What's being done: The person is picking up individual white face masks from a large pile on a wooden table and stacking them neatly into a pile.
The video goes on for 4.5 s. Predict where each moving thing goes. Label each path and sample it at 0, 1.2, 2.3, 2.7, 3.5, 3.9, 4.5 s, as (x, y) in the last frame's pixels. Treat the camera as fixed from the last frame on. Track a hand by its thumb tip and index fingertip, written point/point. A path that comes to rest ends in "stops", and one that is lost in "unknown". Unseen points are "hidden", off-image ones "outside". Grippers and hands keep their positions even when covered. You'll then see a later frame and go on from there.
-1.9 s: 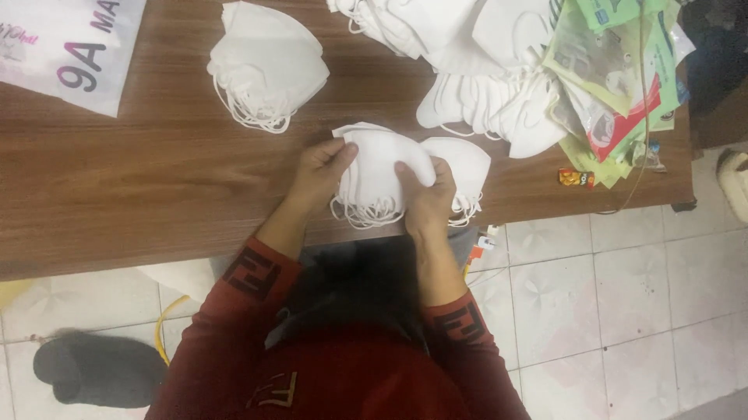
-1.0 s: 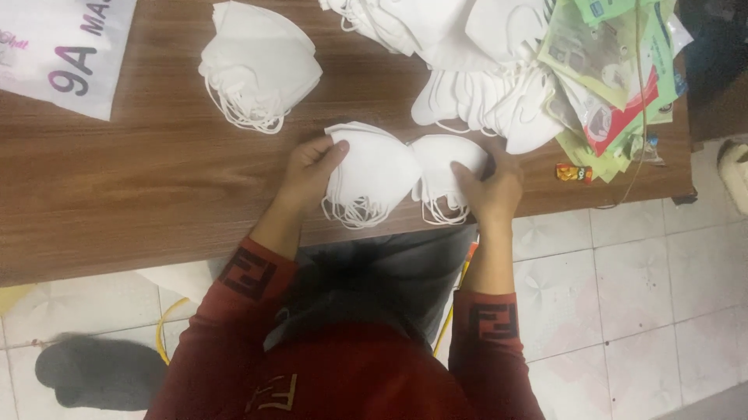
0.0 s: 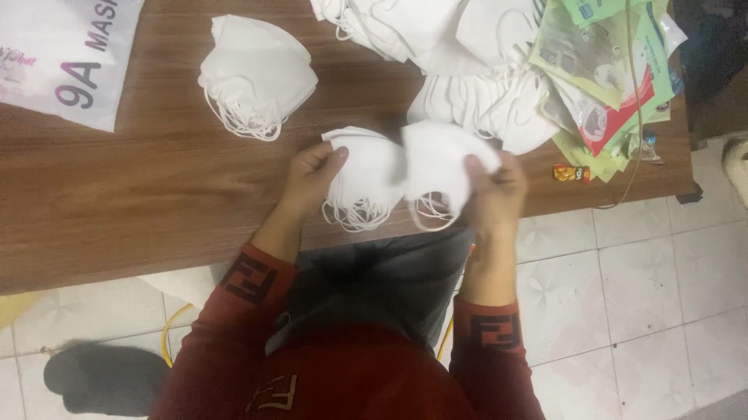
white face mask: hidden (440, 160) (381, 170) hidden hidden hidden hidden
white face mask: hidden hidden (430, 148) (430, 148) (464, 156) (382, 173) hidden
right hand: (468, 154)/(476, 153) (448, 160)/(477, 140) (425, 159)/(428, 159) (436, 158)/(440, 158) (488, 152)/(497, 152) (402, 161)/(410, 160) (466, 158)/(475, 159)

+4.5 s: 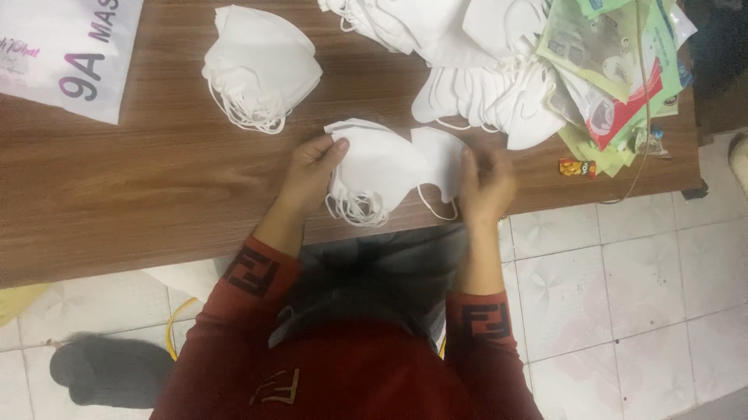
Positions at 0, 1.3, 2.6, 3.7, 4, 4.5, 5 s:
white face mask: (439, 159) (380, 162) hidden hidden hidden hidden hidden
white face mask: hidden hidden (443, 148) (440, 151) (440, 151) (400, 154) hidden
white face mask: hidden hidden hidden hidden hidden (470, 135) (441, 153)
left hand: (345, 140)/(353, 139) (353, 146)/(354, 136) (346, 147)/(320, 107) (342, 148)/(346, 133) stops
right hand: (472, 151)/(480, 152) (414, 157)/(431, 145) (453, 151)/(484, 125) (460, 148)/(481, 126) (456, 153)/(470, 137) (427, 144)/(433, 137) (466, 139)/(479, 132)

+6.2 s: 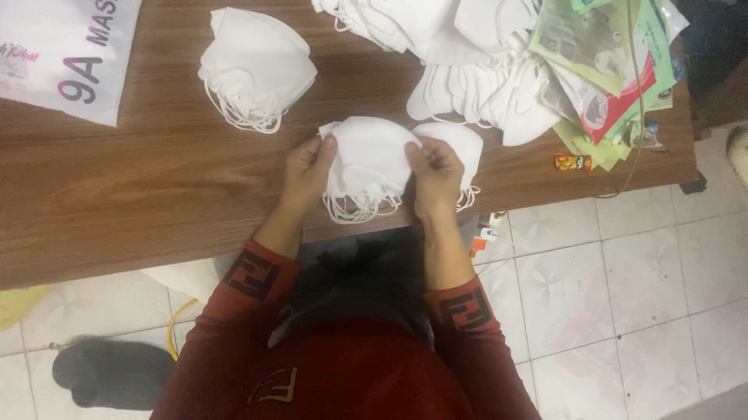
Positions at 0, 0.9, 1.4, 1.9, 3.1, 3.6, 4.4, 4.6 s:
white face mask: (458, 142) (438, 154) (438, 156) (398, 160) hidden hidden hidden hidden
white face mask: hidden hidden hidden hidden (439, 159) (420, 154) hidden hidden
left hand: (329, 136)/(344, 145) (337, 140)/(342, 137) (339, 147)/(316, 110) (329, 140)/(343, 136) (339, 141)/(345, 142) (338, 137)/(344, 142) (342, 144)/(343, 130) (341, 147)/(341, 127)
right hand: (405, 143)/(413, 139) (449, 148)/(490, 123) (470, 144)/(480, 142) (441, 143)/(445, 143) (474, 148)/(480, 142) (456, 142)/(458, 145) (454, 148)/(468, 129) (451, 151)/(471, 132)

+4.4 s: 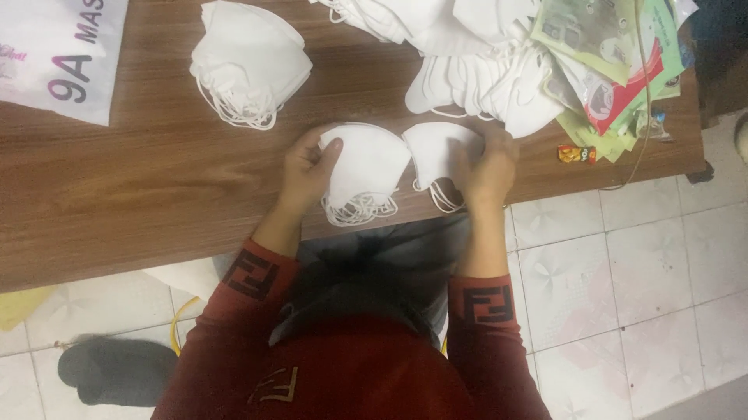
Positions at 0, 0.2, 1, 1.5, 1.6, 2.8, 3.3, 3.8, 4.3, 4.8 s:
stack of white masks: (366, 167) (366, 172) (365, 175) (361, 170) (362, 171) (365, 175) (362, 175) (370, 176) (458, 160) (448, 161)
white face mask: (437, 152) (438, 151) (376, 168) hidden hidden hidden hidden hidden hidden hidden
white face mask: hidden hidden (455, 139) (435, 149) (435, 150) (368, 157) hidden hidden hidden hidden
white face mask: hidden hidden hidden hidden hidden hidden hidden (307, 133) (345, 146) (352, 156)
left hand: (338, 139)/(339, 123) (338, 141)/(337, 121) (344, 144)/(347, 148) (342, 140)/(345, 137) (341, 138)/(345, 135) (348, 147)/(342, 123) (319, 133)/(331, 114) (254, 115)/(286, 91) (309, 134)/(315, 122) (319, 136)/(328, 122)
right hand: (453, 140)/(468, 120) (450, 144)/(470, 124) (409, 151)/(408, 150) (458, 137)/(478, 123) (458, 141)/(480, 125) (388, 148)/(396, 149) (392, 150)/(407, 121) (365, 202)/(366, 161) (454, 185)/(461, 144) (459, 144)/(487, 116)

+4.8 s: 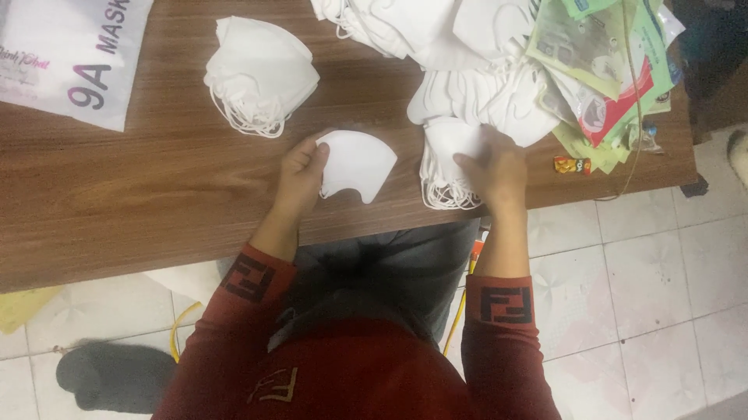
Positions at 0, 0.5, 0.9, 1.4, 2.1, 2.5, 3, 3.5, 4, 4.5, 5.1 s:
white face mask: (355, 163) (355, 164) (358, 164) (335, 166) (357, 168) (357, 165) (347, 173) (358, 178) (362, 176) stops
white face mask: (453, 145) (452, 147) (456, 149) (380, 171) hidden hidden hidden hidden hidden hidden hidden
white face mask: hidden hidden hidden (466, 145) (430, 170) (442, 163) (369, 185) (362, 182) hidden hidden hidden
left hand: (324, 143)/(332, 131) (324, 146)/(334, 130) (327, 145)/(334, 130) (327, 143)/(338, 133) (326, 144)/(336, 139) (326, 142)/(337, 138) (333, 149)/(341, 146) stops
right hand: (458, 153)/(485, 127) (456, 161)/(484, 132) (469, 151)/(491, 136) (402, 155)/(413, 154) (440, 157)/(465, 142) (459, 162)/(466, 154) (368, 168)/(375, 163) (363, 161)/(369, 158) (448, 155)/(456, 130) (446, 157)/(456, 133) (467, 150)/(469, 136)

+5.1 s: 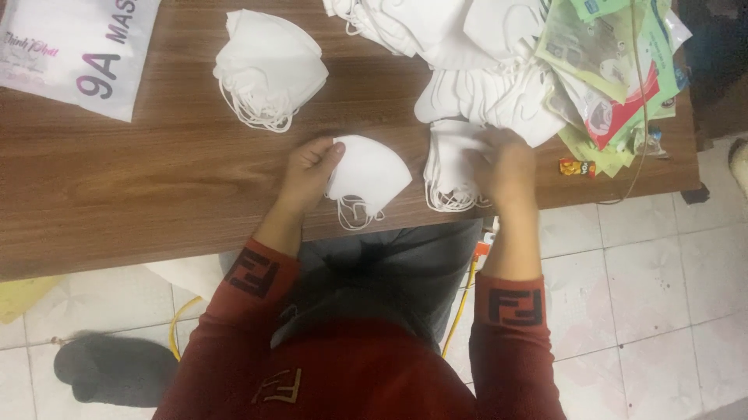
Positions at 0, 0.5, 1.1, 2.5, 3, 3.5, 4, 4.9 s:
white face mask: (368, 173) (350, 174) (366, 175) (365, 173) (355, 175) (363, 178) (371, 175) (358, 170)
white face mask: (457, 149) (374, 180) hidden hidden hidden hidden hidden hidden
white face mask: hidden (471, 145) (471, 145) (449, 179) (367, 181) (368, 178) hidden hidden
white face mask: hidden hidden hidden hidden (465, 153) (465, 153) (450, 154) (409, 186)
left hand: (339, 147)/(349, 145) (340, 146)/(348, 144) (341, 149)/(347, 145) (342, 147)/(349, 142) (337, 146)/(346, 142) (354, 158)/(355, 148) (347, 152)/(348, 144) (345, 149)/(347, 140)
right hand: (471, 151)/(475, 136) (380, 168)/(385, 165) (421, 143)/(424, 131) (448, 174)/(457, 160) (366, 164)/(375, 160) (373, 161)/(382, 154) (445, 161)/(467, 131) (400, 177)/(408, 161)

